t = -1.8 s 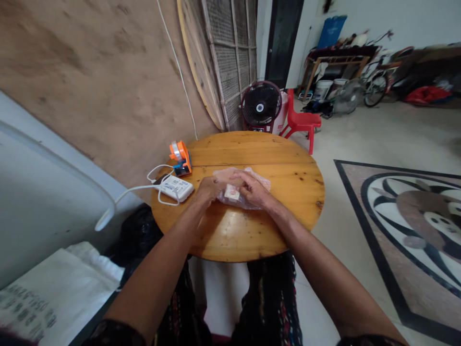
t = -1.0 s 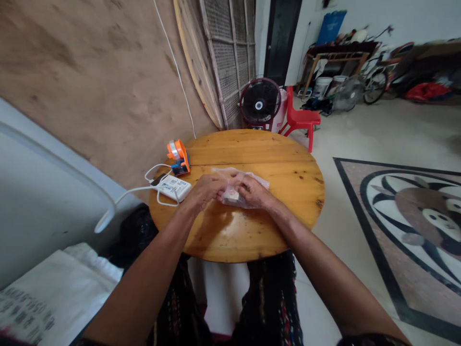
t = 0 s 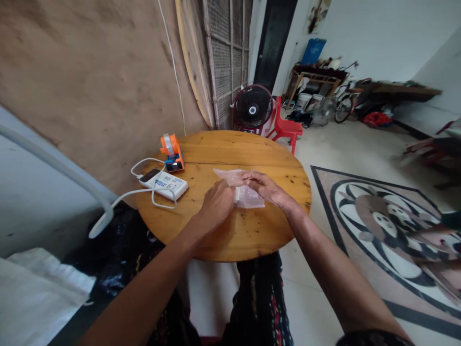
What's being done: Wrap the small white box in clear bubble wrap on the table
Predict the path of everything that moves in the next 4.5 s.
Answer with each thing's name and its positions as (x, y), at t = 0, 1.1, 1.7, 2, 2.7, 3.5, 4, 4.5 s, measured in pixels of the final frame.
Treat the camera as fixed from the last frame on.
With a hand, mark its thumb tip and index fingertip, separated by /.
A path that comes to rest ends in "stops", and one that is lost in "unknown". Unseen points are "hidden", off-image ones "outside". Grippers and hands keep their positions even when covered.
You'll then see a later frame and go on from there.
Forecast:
clear bubble wrap sheet: (243, 190) (246, 192) (245, 191) (243, 189) (235, 179) stops
left hand: (233, 193)/(235, 194) (238, 194)/(234, 193) (238, 194)/(236, 191) (238, 194)/(236, 190) (237, 199)/(234, 201) (224, 197)/(230, 183) (223, 183)/(232, 184) (228, 170)/(221, 166)
right hand: (246, 183)/(243, 182) (263, 201)/(262, 195) (256, 192)/(262, 188) (250, 188)/(256, 183) (232, 189)/(234, 189) (234, 199)/(228, 191) (235, 199)/(227, 189) (235, 199)/(227, 187)

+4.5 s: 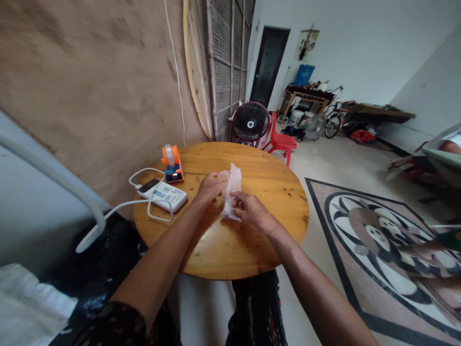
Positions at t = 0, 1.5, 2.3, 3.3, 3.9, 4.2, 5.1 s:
clear bubble wrap sheet: (232, 192) (230, 194) (230, 185) (227, 184) (229, 185) (229, 183) (233, 188)
left hand: (228, 182)/(220, 178) (232, 178)/(231, 181) (232, 205)/(239, 205) (236, 210)/(238, 214) (237, 209)/(237, 212) (237, 208)/(238, 211) (235, 206)/(235, 209)
right hand: (235, 212)/(227, 199) (235, 211)/(228, 200) (236, 210)/(228, 198) (225, 160)/(231, 170) (235, 177)/(230, 167) (234, 170)/(234, 172) (243, 164)/(245, 167)

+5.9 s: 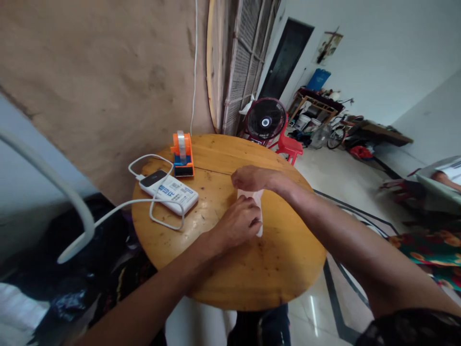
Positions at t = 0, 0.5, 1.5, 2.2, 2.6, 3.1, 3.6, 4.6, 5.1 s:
clear bubble wrap sheet: (254, 202) (252, 196) (254, 198) (256, 197) (257, 198) (255, 201) (256, 202) (257, 200) (257, 213)
left hand: (257, 220)/(257, 226) (257, 219)/(256, 225) (257, 221)/(256, 220) (257, 222)/(256, 220) (258, 221)/(256, 220) (257, 221)/(256, 219) (258, 222)/(256, 218) (257, 223)/(256, 222) (253, 223)/(251, 217)
right hand: (241, 186)/(240, 192) (248, 180)/(244, 170) (255, 186)/(249, 180) (282, 192)/(267, 180) (264, 184)/(261, 183) (254, 184)/(256, 185) (251, 184)/(257, 185) (255, 177)/(257, 175) (262, 196)/(258, 191)

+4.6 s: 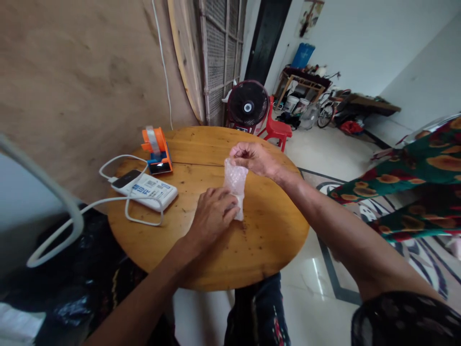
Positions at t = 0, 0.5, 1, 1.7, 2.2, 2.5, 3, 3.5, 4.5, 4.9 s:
clear bubble wrap sheet: (235, 185) (234, 197) (231, 204) (234, 207) (231, 211) (230, 211) (226, 209) (232, 209) (234, 199) (233, 199)
left hand: (237, 208)/(237, 207) (233, 208)/(230, 202) (235, 206)/(231, 180) (236, 204)/(233, 205) (221, 219)/(234, 206) (223, 210)/(231, 205) (220, 212)/(228, 207) (229, 211)/(232, 201) (235, 196)/(236, 191) (237, 196)/(239, 188)
right hand: (230, 163)/(232, 160) (233, 180)/(230, 176) (232, 205)/(229, 204) (243, 213)/(234, 203) (241, 213)/(233, 208) (239, 212)/(231, 210) (239, 224)/(229, 212) (242, 211)/(232, 202) (236, 201)/(235, 189) (239, 191)/(239, 183)

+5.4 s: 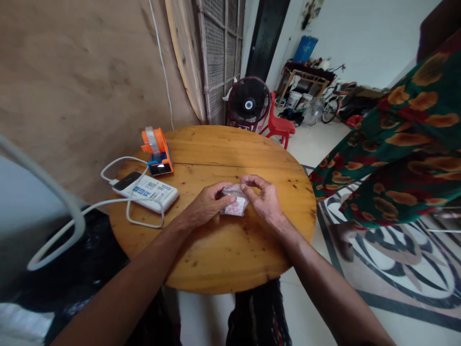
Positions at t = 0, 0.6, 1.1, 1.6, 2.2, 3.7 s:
small white box: (235, 204) (234, 203) (231, 204) (234, 203) (232, 197) (233, 194)
left hand: (237, 198)/(240, 188) (237, 198)/(238, 190) (234, 194)/(236, 189) (232, 206)/(236, 188) (229, 199)/(233, 184) (229, 204)/(225, 178)
right hand: (241, 186)/(240, 181) (238, 188)/(234, 188) (239, 203)/(229, 195) (237, 221)/(231, 197) (234, 211)/(235, 183) (236, 207)/(241, 178)

